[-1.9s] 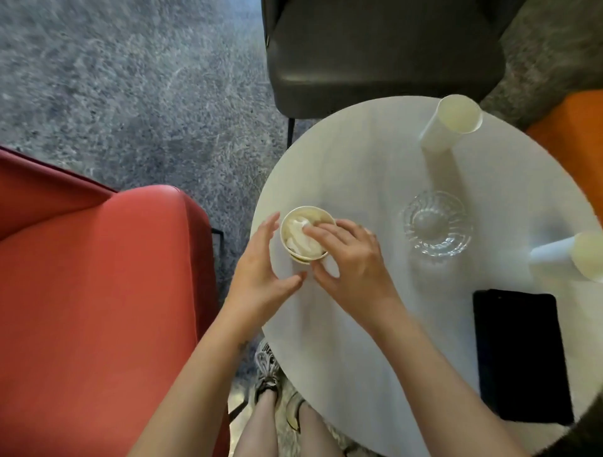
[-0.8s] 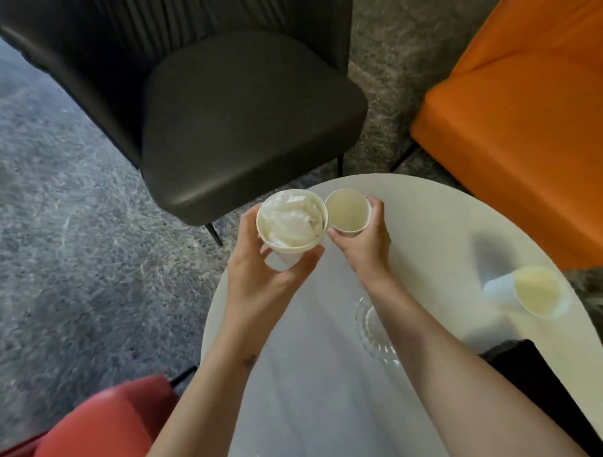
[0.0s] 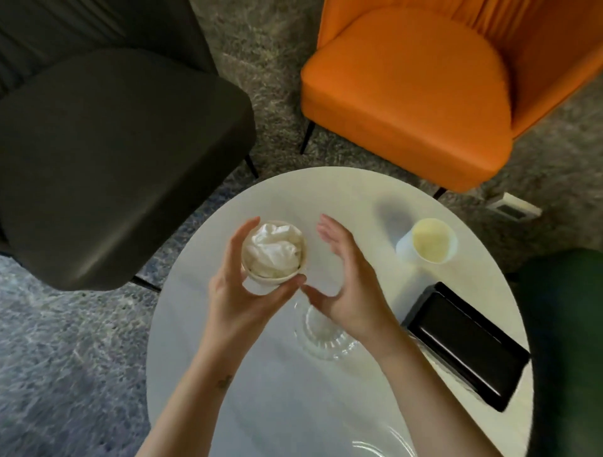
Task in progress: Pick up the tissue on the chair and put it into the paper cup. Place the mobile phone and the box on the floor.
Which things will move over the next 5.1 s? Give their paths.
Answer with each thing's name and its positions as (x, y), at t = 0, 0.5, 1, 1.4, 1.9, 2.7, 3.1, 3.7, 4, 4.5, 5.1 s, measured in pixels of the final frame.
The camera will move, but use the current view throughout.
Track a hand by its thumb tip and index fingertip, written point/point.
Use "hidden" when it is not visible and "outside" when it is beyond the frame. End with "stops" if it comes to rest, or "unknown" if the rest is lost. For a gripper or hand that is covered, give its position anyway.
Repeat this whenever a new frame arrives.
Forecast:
paper cup stuffed with white tissue: (273, 253) (346, 241) (387, 267) (376, 278) (424, 315) hidden hidden hidden hidden hidden outside
white paper cup: (427, 242) (412, 248) (387, 283) hidden hidden hidden hidden hidden hidden hidden hidden
black plastic box: (466, 344) (466, 344) (466, 344) (466, 344) (483, 339) hidden hidden hidden hidden outside outside
left hand: (308, 280)/(264, 220) (382, 267)/(338, 208) (414, 299)/(380, 230) (403, 309)/(373, 244) (447, 343)/(422, 280) unknown
right hand: (298, 284)/(320, 218) (393, 258)/(435, 226) (360, 296)/(409, 231) (393, 336)/(435, 265) (451, 358)/(490, 289) unknown

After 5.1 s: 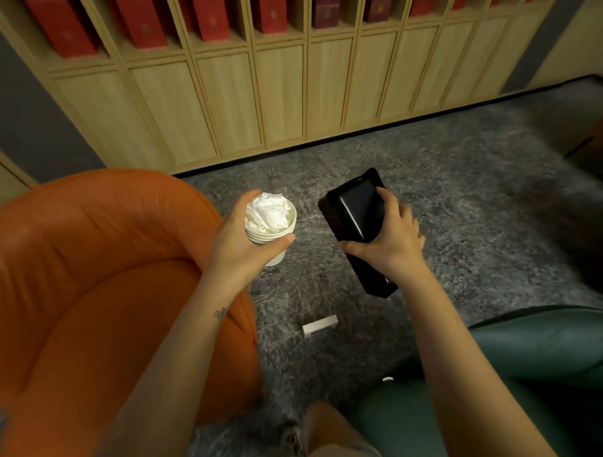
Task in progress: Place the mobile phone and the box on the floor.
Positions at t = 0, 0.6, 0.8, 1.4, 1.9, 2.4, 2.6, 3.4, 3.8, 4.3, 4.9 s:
paper cup stuffed with white tissue: (269, 220) (283, 114) (297, 93) (405, 59) (465, 153) (407, 204) (387, 219) (355, 294) stops
black plastic box: (365, 231) (347, 118) (357, 98) (442, 100) (427, 224) (356, 242) (339, 242) (331, 300) (333, 300) (330, 304) (317, 303)
left hand: (291, 234)/(263, 189) (298, 120)/(278, 89) (311, 98)/(294, 70) (405, 72)/(415, 46) (446, 168)/(493, 152) (390, 208)/(424, 211) (372, 219)/(400, 226) (346, 294)/(362, 299) (345, 294)/(362, 298) (344, 291)/(360, 297) (321, 302)/(323, 309)
right hand: (337, 239)/(379, 184) (327, 129)/(360, 87) (337, 109)/(369, 71) (426, 98)/(475, 85) (426, 211)/(470, 239) (363, 236)/(370, 267) (345, 239)/(347, 267) (332, 294)/(341, 311) (334, 292)/(342, 310) (325, 296)/(337, 308) (312, 298)/(321, 308)

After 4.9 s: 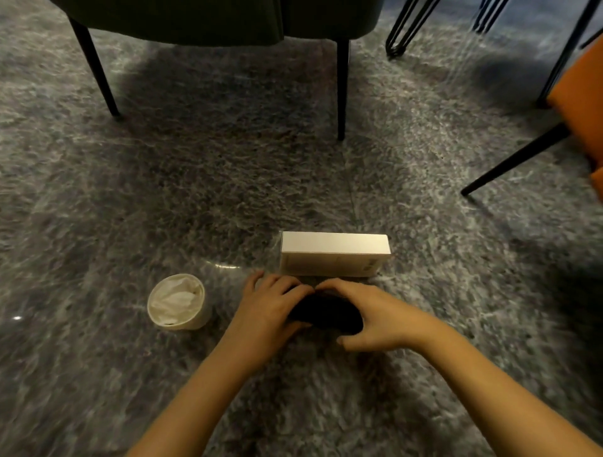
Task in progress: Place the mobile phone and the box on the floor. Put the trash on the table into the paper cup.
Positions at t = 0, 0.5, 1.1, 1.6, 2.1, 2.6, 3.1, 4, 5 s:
paper cup stuffed with white tissue: (178, 302) (178, 302) (178, 302) (178, 302) (174, 302) (137, 245) hidden hidden hidden
black plastic box: (326, 311) (331, 278) (315, 272) (261, 269) (260, 273) (237, 231) hidden hidden hidden
long white box: (334, 253) (328, 245) (326, 240) (280, 240) (266, 239) (250, 196) hidden hidden hidden
left hand: (303, 323)/(308, 291) (314, 297)/(304, 268) (282, 278)/(263, 240) (199, 337)/(134, 286) (215, 317)/(168, 282) (184, 260)/(132, 230) unknown
right hand: (336, 340)/(314, 290) (344, 294)/(342, 244) (332, 272)/(329, 228) (258, 275)/(289, 223) (261, 282)/(267, 219) (240, 242)/(254, 174) unknown

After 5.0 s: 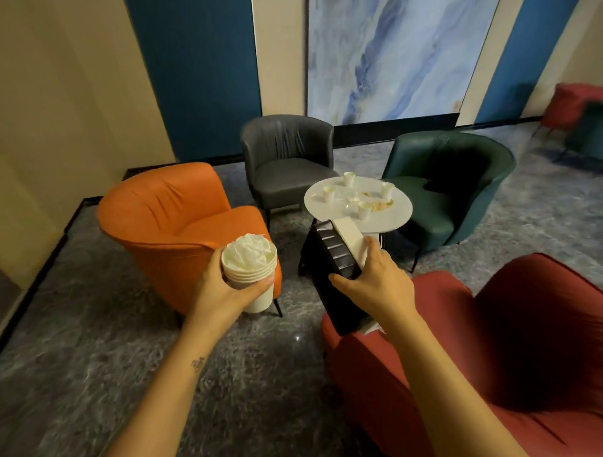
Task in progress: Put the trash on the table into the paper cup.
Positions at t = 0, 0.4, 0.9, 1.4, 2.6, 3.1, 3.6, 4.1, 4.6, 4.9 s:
paper cup stuffed with white tissue: (250, 264) (291, 186) (315, 163) (326, 196) stops
black plastic box: (335, 273) (345, 209) (345, 176) (338, 200) (340, 206) stops
long white box: (353, 241) (362, 195) (358, 169) (346, 199) stops
crumpled white tissue: hidden (353, 199) (353, 199) (353, 199) (353, 199) (354, 198) (352, 202) (356, 192) (350, 182) (339, 174)
crumpled yellow-brown napkin: (380, 205) (380, 205) (380, 205) (380, 205) (380, 205) (379, 205) (366, 194) (361, 190) (356, 179) (343, 174)
twisted yellow-brown napkin strip: hidden (362, 194) (362, 194) (362, 194) (362, 194) (362, 194) (362, 194) (360, 188) (356, 178) (345, 172)
clear plastic wrapper: hidden hidden (340, 198) (340, 198) (340, 198) (340, 198) (348, 212) (357, 199) (354, 179) hidden
left hand: (273, 278)/(247, 246) (302, 196)/(291, 177) (321, 172)/(315, 160) (330, 203)/(325, 193) (345, 166)/(342, 160) (355, 192)/(352, 187) (355, 197)/(351, 196) (358, 188)/(358, 187) (355, 178)/(356, 177) (344, 169)/(345, 169)
right hand: (330, 273)/(361, 242) (343, 207)/(367, 198) (343, 176)/(361, 170) (335, 200)/(350, 197) (363, 183)/(378, 177) (372, 205)/(378, 200) (366, 195)/(367, 185) (361, 191)/(361, 186) (352, 178)/(355, 173) (342, 175)/(342, 172)

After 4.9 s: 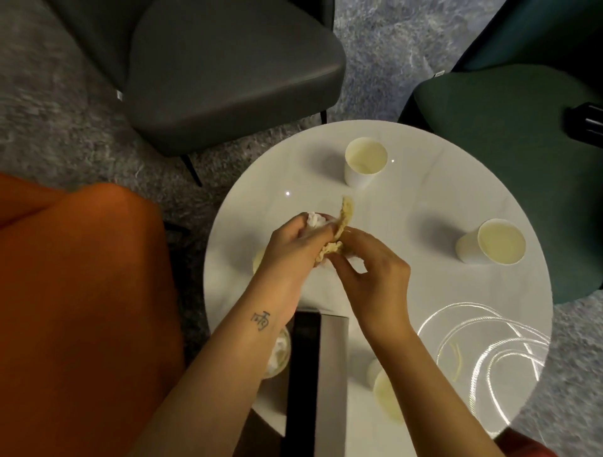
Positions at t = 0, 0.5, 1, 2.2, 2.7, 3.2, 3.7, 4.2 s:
white paper cup: (258, 263) (258, 263) (272, 266) (286, 245) (361, 266) (391, 291) (451, 322) (445, 281)
white paper cup: (386, 392) (386, 392) (386, 392) (386, 392) (386, 392) (397, 396) (446, 333) hidden
crumpled yellow-brown napkin: (330, 249) (272, 274) (278, 268) (292, 238) (360, 260) (385, 287) (443, 318) (438, 280)
twisted yellow-brown napkin strip: (345, 215) (263, 245) (277, 241) hidden hidden hidden hidden hidden
clear plastic wrapper: hidden hidden hidden hidden (373, 247) (384, 269) (444, 303) (439, 268)
left hand: (340, 222)/(345, 221) (251, 295)/(252, 247) (283, 287)/(272, 246) (303, 268)/(292, 229) (378, 294)/(357, 238) (414, 318)/(372, 259) (464, 353)/(435, 290) (462, 309)/(437, 252)
right hand: (329, 249)/(330, 234) (274, 276)/(268, 271) (271, 274)/(280, 248) (284, 252)/(278, 235) (412, 301)/(392, 262) (386, 430)/(382, 361) (410, 337)/(428, 292) (479, 284)/(533, 250)

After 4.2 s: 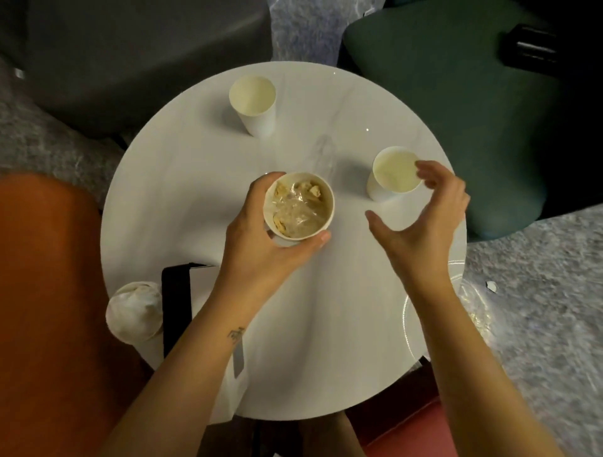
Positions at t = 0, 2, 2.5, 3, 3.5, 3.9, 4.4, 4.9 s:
paper cup stuffed with white tissue: (136, 312) (136, 312) (136, 312) (136, 312) (150, 316) (194, 318) (277, 304) (275, 452)
black plastic box: (176, 306) (176, 306) (176, 306) (176, 306) (197, 310) (312, 308) (329, 289) (298, 300)
long white box: (219, 339) (219, 339) (219, 339) (219, 339) (231, 290) (351, 303) (363, 293) (329, 322)
white paper cup: (299, 207) (259, 82) (273, 161) (273, 174) stops
crumpled yellow-brown napkin: (298, 208) (262, 83) (276, 162) (272, 171) stops
clear plastic wrapper: (301, 197) (264, 76) (283, 153) (273, 167) stops
left hand: (329, 237)/(295, 178) (269, 129)/(259, 95) (271, 190)/(283, 158) (203, 189)/(204, 145) (166, 351)/(159, 276) (206, 343)/(204, 280) (284, 330)/(286, 265) outside/(308, 419)
right hand: (362, 213)/(413, 168) (229, 97)/(280, 62) (240, 170)/(303, 139) (198, 241)/(284, 196) (171, 359)/(211, 294) (282, 355)/(344, 309) (285, 333)/(364, 300) outside

